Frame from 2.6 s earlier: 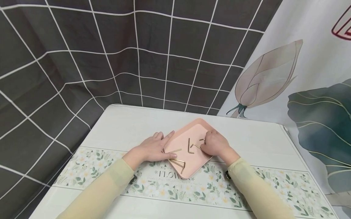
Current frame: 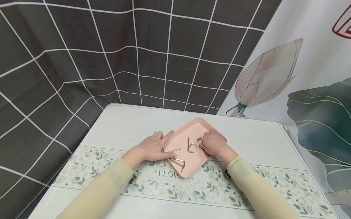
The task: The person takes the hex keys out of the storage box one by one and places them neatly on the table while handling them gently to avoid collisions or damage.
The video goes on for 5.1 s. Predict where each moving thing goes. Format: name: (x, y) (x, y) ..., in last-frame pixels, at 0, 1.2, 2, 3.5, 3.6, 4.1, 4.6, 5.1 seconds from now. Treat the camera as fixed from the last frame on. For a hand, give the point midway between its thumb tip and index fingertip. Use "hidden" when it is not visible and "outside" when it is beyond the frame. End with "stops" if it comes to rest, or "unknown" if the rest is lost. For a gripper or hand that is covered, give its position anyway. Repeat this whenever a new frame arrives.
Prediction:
gold L-shaped hex key: (202, 141) (205, 134) (217, 129) (238, 134) (237, 134) (235, 136) (233, 138) (232, 138)
right hand: (208, 143) (210, 136) (223, 132) (243, 138) (243, 139) (240, 141) (238, 143) (237, 143)

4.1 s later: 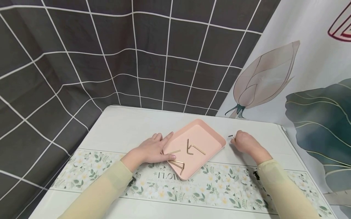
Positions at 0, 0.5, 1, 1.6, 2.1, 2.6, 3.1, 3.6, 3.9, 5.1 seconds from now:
right hand: (239, 142) (237, 144) (236, 144) (236, 144) (236, 144) (236, 145) (236, 145) (237, 137) (233, 134) (214, 136)

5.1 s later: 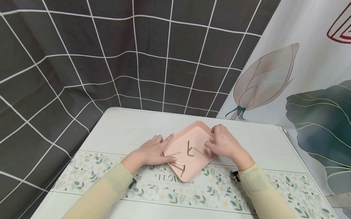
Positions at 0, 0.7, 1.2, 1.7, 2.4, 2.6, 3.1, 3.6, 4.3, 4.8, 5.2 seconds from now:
right hand: (214, 138) (204, 142) (201, 148) (200, 150) stops

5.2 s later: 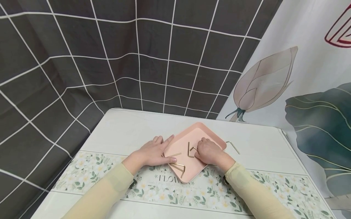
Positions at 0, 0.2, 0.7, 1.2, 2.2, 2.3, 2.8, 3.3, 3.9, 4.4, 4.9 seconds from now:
gold L-shaped hex key: (196, 150) (197, 150) (198, 148) (199, 145) (206, 139) (207, 139) (213, 137) (220, 136) (231, 137) (239, 138) (242, 141)
right hand: (202, 153) (202, 153) (203, 151) (205, 148) (212, 142) (213, 141) (219, 139) (226, 140) (236, 141) (245, 143) (248, 146)

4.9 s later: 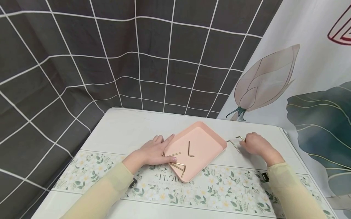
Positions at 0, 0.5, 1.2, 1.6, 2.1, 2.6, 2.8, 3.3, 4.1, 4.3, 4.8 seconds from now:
right hand: (249, 145) (249, 146) (246, 146) (246, 146) (246, 147) (245, 146) (245, 145) (240, 137) (227, 135) (224, 135) (217, 136)

